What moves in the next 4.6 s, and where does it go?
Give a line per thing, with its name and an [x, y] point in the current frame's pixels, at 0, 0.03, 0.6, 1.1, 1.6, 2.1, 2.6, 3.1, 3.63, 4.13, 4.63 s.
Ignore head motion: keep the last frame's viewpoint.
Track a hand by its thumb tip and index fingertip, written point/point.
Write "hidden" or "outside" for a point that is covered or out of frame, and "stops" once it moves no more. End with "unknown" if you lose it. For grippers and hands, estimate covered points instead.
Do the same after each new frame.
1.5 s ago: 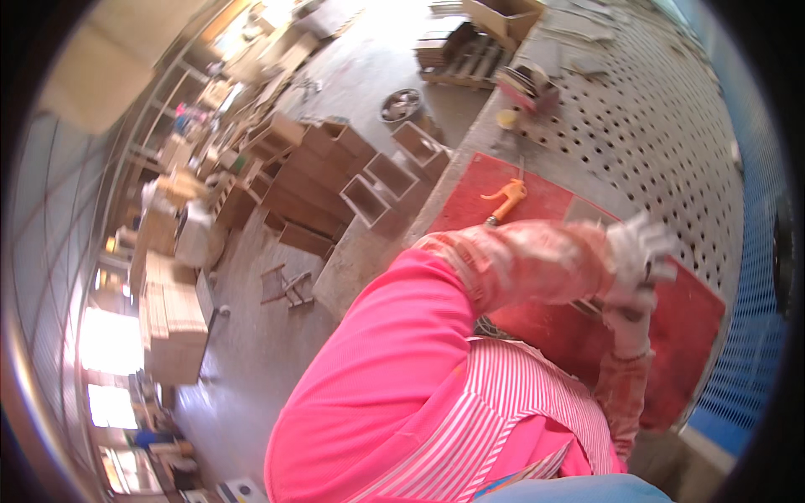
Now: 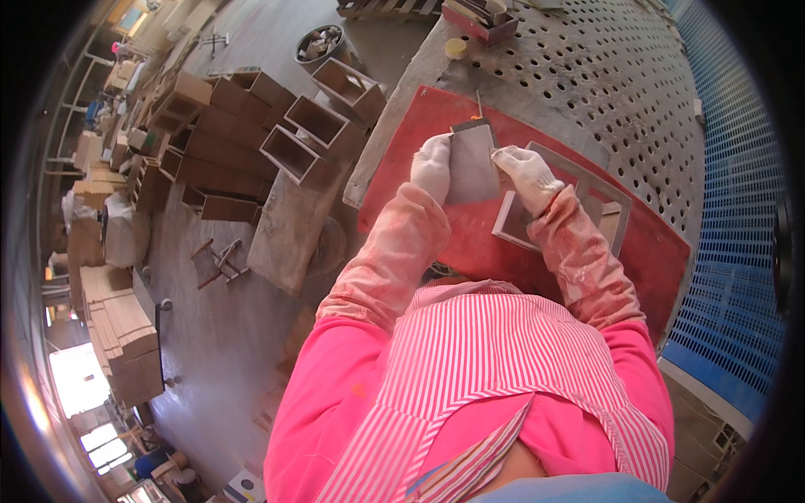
gray sanding pad: [472, 163] [475, 163] [486, 139] stops
yellow-edged sanding block: hidden hidden [509, 173] [587, 154] [657, 141] [680, 204] [606, 155] [591, 196] [585, 265] [610, 230] [605, 255]
orange air blow gun: [477, 118] [477, 118] [454, 125] [407, 144] [585, 220] [582, 201] [482, 146] [438, 151] [431, 156] stops
left hand: [440, 145]/[450, 144] [439, 143]/[449, 142] [456, 166]/[430, 125] [421, 172]/[408, 155] [571, 227]/[574, 194] [579, 223]/[573, 210] [480, 156]/[481, 146] [436, 165]/[431, 147] [578, 270]/[587, 248] [553, 263]/[560, 245] [556, 267]/[557, 245]
right hand: [497, 153]/[488, 153] [508, 151]/[497, 153] [527, 163]/[538, 152] [493, 159]/[496, 155] [674, 160]/[662, 142] [670, 185]/[661, 172] [616, 156]/[602, 147] [608, 208]/[611, 204] [604, 262]/[597, 246] [607, 215]/[609, 215] [601, 239]/[605, 235]

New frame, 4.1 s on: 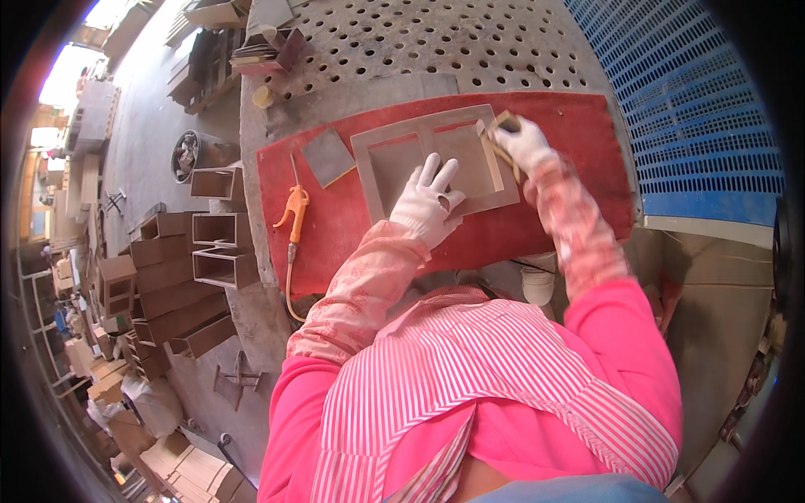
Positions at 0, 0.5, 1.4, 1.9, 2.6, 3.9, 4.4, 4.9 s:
yellow-edged sanding block: [503, 143] [513, 170] [483, 113] [483, 118] [432, 125] [445, 185] stops
left hand: [459, 219]/[456, 197] [465, 221]/[454, 199] [464, 225]/[454, 204] [467, 227]/[458, 208] [466, 226]/[457, 205] [419, 228]/[402, 201] [421, 223]/[404, 203] [422, 220]/[406, 200]
right hand: [489, 133]/[493, 129] [497, 159]/[501, 152] [456, 120]/[459, 112] [453, 124]/[459, 119] [414, 131]/[421, 120] [444, 189]/[433, 163] [448, 200]/[437, 164] [448, 189]/[438, 152]

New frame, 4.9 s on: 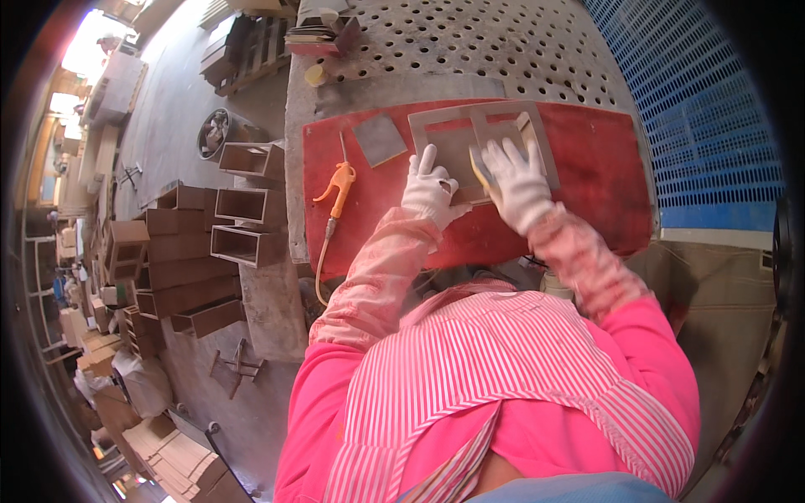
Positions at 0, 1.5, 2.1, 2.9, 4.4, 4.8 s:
wooden box with two-window frame: [481, 152] [487, 154] [478, 154] [477, 155] [477, 153] [502, 161]
yellow-edged sanding block: [492, 174] [477, 154] [459, 217] [417, 131] [472, 186] [402, 147]
left hand: [465, 209]/[450, 189] [483, 189]/[483, 166] [474, 223]/[465, 191] [433, 148]/[417, 124] [482, 193]/[474, 181] [407, 139]/[416, 150]
right hand: [492, 182]/[487, 146] [518, 151]/[504, 141] [467, 155]/[477, 151] [473, 156]/[487, 148] [468, 148]/[481, 144] [570, 115]/[545, 115]

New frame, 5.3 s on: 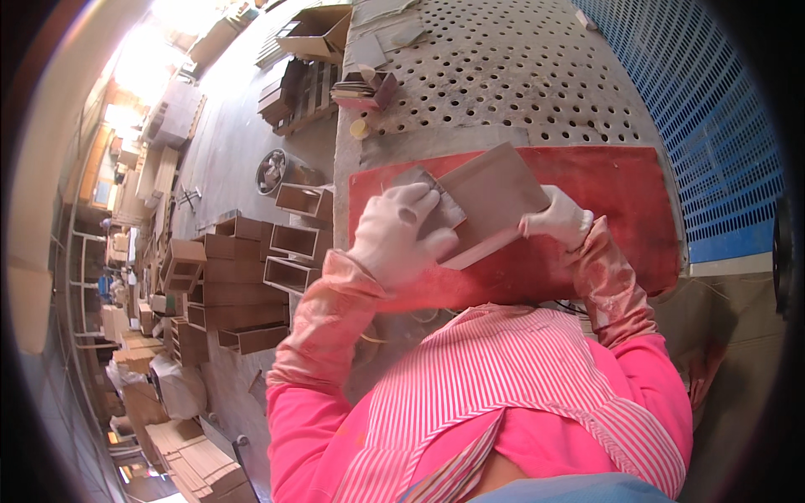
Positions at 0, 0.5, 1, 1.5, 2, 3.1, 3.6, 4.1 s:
yellow-edged sanding block: [428, 201] [516, 132] [498, 147] [479, 164] [457, 182] [452, 248] [387, 229] [506, 249]
left hand: [437, 223]/[435, 202] [544, 163]/[550, 117] [569, 171]/[564, 125] [510, 263]/[536, 219] [496, 203]/[509, 165] [492, 254]/[500, 203] [367, 174]/[380, 188] [554, 259]/[557, 236]
right hand: [518, 221]/[508, 211] [507, 237]/[501, 223] [511, 219]/[504, 209] [516, 229]/[510, 223] [514, 236]/[509, 226] [516, 233]/[511, 227] [509, 197]/[506, 200] [513, 285]/[505, 262]

